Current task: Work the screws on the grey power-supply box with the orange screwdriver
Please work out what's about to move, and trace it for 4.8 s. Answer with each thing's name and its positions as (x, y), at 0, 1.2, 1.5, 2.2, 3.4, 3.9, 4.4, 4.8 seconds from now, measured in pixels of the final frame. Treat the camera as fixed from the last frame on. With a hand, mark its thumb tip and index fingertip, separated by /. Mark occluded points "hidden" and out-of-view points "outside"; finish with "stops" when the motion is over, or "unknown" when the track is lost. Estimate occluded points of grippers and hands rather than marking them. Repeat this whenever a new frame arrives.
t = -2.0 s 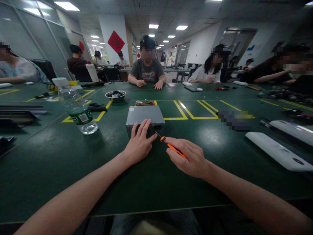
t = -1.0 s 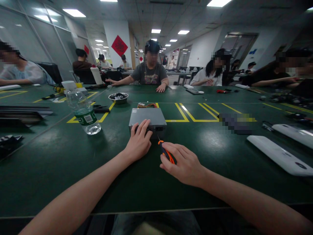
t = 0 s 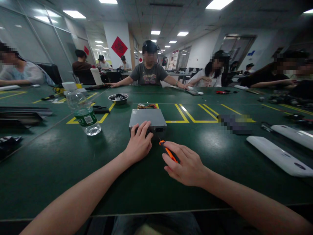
orange and black screwdriver: (166, 148) (163, 151) (163, 151) (164, 151) (167, 149) (164, 153) (163, 154) (162, 156)
left hand: (149, 141)/(153, 137) (149, 141)/(153, 137) (149, 141)/(153, 137) (149, 141)/(152, 136) (148, 136)/(152, 133) (150, 133)/(154, 125) stops
right hand: (166, 166)/(163, 157) (165, 164)/(157, 161) (165, 164)/(159, 161) (165, 164)/(157, 161) (167, 158)/(165, 155) (164, 157)/(164, 151) (160, 157)/(163, 156) (159, 151)/(162, 156)

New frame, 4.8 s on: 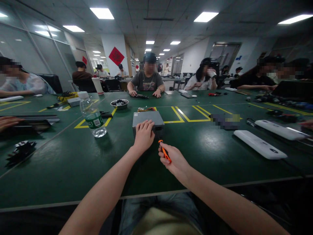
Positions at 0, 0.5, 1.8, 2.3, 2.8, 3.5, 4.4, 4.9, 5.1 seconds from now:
orange and black screwdriver: (163, 148) (160, 148) (163, 148) (164, 148) (164, 148) (165, 148) (173, 145) stops
left hand: (152, 131)/(155, 124) (152, 131)/(155, 124) (153, 130)/(156, 124) (153, 129)/(155, 124) (153, 129)/(155, 124) (153, 129)/(156, 124) (153, 130)/(156, 123) (156, 136)/(160, 130) (156, 137)/(161, 129)
right hand: (160, 144)/(163, 147) (159, 143)/(158, 146) (162, 142)/(159, 147) (162, 142)/(161, 146) (161, 143)/(162, 146) (162, 143)/(162, 146) (171, 141)/(169, 145) stops

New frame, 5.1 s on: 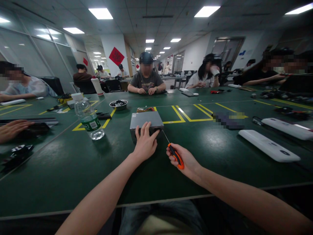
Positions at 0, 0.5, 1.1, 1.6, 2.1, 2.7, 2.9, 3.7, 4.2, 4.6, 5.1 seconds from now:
orange and black screwdriver: (173, 149) (171, 149) (172, 149) (170, 150) (176, 144) (166, 147) (172, 143) stops
right hand: (171, 144)/(169, 149) (170, 145)/(168, 148) (170, 145)/(166, 148) (169, 145)/(165, 149) (178, 151)/(178, 141) (167, 155)/(164, 146) (174, 153)/(170, 149) (173, 156)/(173, 144) stops

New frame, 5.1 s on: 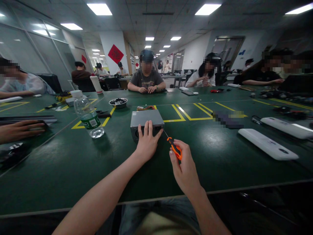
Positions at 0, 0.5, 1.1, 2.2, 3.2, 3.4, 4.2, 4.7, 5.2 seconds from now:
orange and black screwdriver: (172, 143) (172, 143) (172, 143) (171, 138) (172, 138) (175, 136) (182, 129) (186, 125) (182, 123)
left hand: (156, 140)/(163, 129) (156, 140)/(162, 129) (157, 141)/(162, 129) (158, 140)/(163, 129) (158, 141)/(163, 129) (157, 141)/(163, 129) (157, 141)/(163, 128) (156, 137)/(162, 127) (144, 124)/(139, 133)
right hand: (173, 152)/(175, 143) (173, 152)/(173, 143) (172, 153)/(173, 143) (170, 139)/(165, 135) (171, 146)/(171, 146) (174, 142)/(174, 142) (184, 129)/(183, 128) (194, 116)/(196, 121) (190, 121)/(190, 122)

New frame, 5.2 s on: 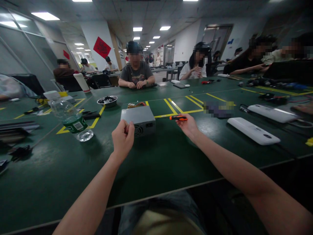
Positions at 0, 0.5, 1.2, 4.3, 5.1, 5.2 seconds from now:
orange and black screwdriver: (174, 118) (176, 122) (169, 112) (151, 128) (141, 132) (139, 133)
left hand: (131, 123)/(127, 133) (111, 116)/(112, 129) (112, 122)/(114, 130) (116, 121)/(117, 127) (137, 125)/(141, 127) (135, 124)/(141, 128)
right hand: (181, 115)/(181, 116) (172, 117)/(174, 119) (165, 113)/(166, 112) (148, 134)/(152, 137) (144, 143)/(145, 134) (146, 146)/(143, 133)

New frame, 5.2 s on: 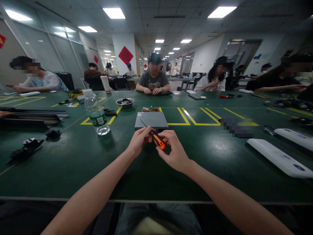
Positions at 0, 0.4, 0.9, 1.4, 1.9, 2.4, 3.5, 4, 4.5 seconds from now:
orange and black screwdriver: (154, 136) (167, 143) (166, 142) (166, 141) (167, 141) (167, 140) (166, 140) (166, 140) (159, 147)
left hand: (151, 127)/(155, 132) (155, 133)/(157, 141) (149, 133)/(153, 126) (149, 134)/(152, 126) (149, 134)/(152, 126) (149, 134)/(152, 126) (150, 137)/(157, 133) stops
right hand: (159, 149)/(158, 136) (167, 151)/(165, 151) (166, 145)/(167, 146) (166, 144)/(167, 146) (167, 144)/(168, 145) (167, 144)/(169, 144) (167, 144)/(168, 144) (166, 144)/(167, 144) (157, 154)/(158, 156)

